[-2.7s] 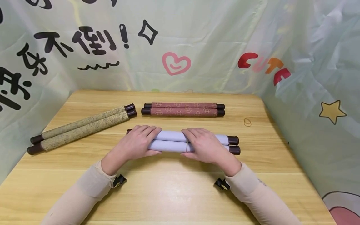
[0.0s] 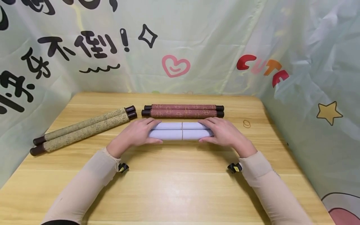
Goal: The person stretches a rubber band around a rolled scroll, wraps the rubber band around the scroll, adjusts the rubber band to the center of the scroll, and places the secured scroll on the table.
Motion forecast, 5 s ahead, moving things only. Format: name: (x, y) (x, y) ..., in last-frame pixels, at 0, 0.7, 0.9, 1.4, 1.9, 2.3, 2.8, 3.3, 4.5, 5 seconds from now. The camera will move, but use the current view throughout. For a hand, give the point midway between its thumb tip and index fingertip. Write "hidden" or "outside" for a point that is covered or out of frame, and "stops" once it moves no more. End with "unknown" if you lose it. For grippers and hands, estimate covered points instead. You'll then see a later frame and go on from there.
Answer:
light blue rolled scroll: (180, 131) (183, 126) stops
left hand: (164, 131) (168, 126) (169, 125) (170, 124) (170, 124) (170, 124) (169, 124) stops
right hand: (202, 132) (204, 126) (204, 125) (203, 124) (203, 124) (204, 123) (207, 123) (208, 124) (242, 119) (250, 124)

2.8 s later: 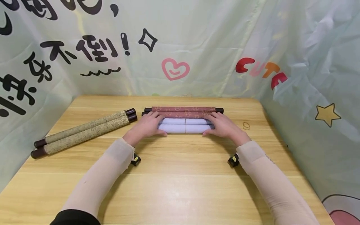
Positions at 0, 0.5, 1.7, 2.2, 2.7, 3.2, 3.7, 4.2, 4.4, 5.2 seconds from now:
tan rubber band: (246, 126) (246, 126) hidden (246, 125) (245, 124) (243, 127) (233, 122) (215, 120) (208, 120) (188, 124)
right hand: (206, 125) (207, 126) (242, 121) (249, 126) (248, 127) (249, 128) (238, 121) (218, 119) (212, 120) (195, 125)

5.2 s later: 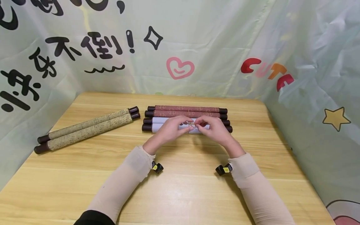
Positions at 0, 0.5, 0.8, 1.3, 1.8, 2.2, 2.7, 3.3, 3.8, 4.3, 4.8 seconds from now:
tan rubber band: (192, 124) (193, 127) (192, 127) (193, 124) (195, 121) (194, 121) (191, 128) (190, 131) (190, 132) (193, 134) (200, 127)
left hand: (196, 125) (195, 129) (195, 128) (193, 126) (190, 122) (188, 121) (193, 127) stops
right hand: (199, 125) (197, 127) (197, 129) (202, 124) (206, 121) (205, 122) (195, 128) (197, 128) (198, 127) (196, 130) (204, 124)

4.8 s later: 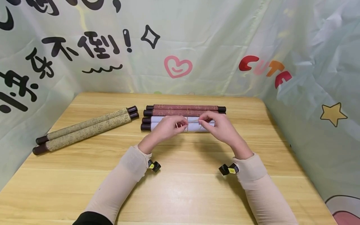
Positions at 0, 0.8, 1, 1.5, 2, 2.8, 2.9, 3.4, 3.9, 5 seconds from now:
olive patterned rolled scroll: (88, 130) (88, 130) (88, 130) (88, 130) (88, 130) (88, 130) (88, 129) (88, 129) (90, 129) (107, 126)
left hand: (190, 126) (184, 126) (175, 124) (156, 122) (141, 120) (123, 118) (121, 118) (119, 118) (120, 119) (136, 119)

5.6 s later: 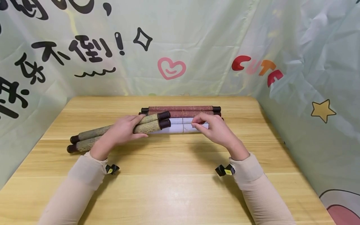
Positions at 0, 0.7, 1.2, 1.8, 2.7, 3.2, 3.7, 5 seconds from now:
olive patterned rolled scroll: (118, 132) (138, 134) (144, 137) (150, 141) (151, 145) (146, 142) (143, 136) (144, 129)
tan rubber band: (188, 128) (185, 131) (187, 133) (192, 138) (196, 147) (193, 141) (193, 135) (191, 118)
left hand: (148, 126) (167, 130) (172, 136) (176, 143) (180, 152) (179, 149) (177, 136) (170, 125)
right hand: (196, 126) (192, 128) (195, 124) (197, 125) (198, 127) (196, 120) (197, 117) (203, 114)

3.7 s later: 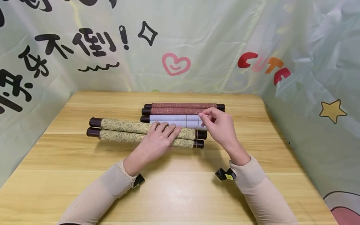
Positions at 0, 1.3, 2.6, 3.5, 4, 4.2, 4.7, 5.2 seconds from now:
olive patterned rolled scroll: (147, 133) (149, 126) (143, 125) (143, 130) (143, 134) (142, 135) (142, 137) (141, 138)
tan rubber band: (197, 133) (197, 116) (185, 106) (187, 111) (191, 119) (191, 120) (189, 124) (189, 129)
left hand: (181, 134) (175, 123) (168, 118) (170, 122) (173, 127) (173, 128) (175, 130) (177, 133)
right hand: (202, 115) (209, 112) (198, 118) (202, 117) (200, 117) (198, 118) (193, 125) (192, 125)

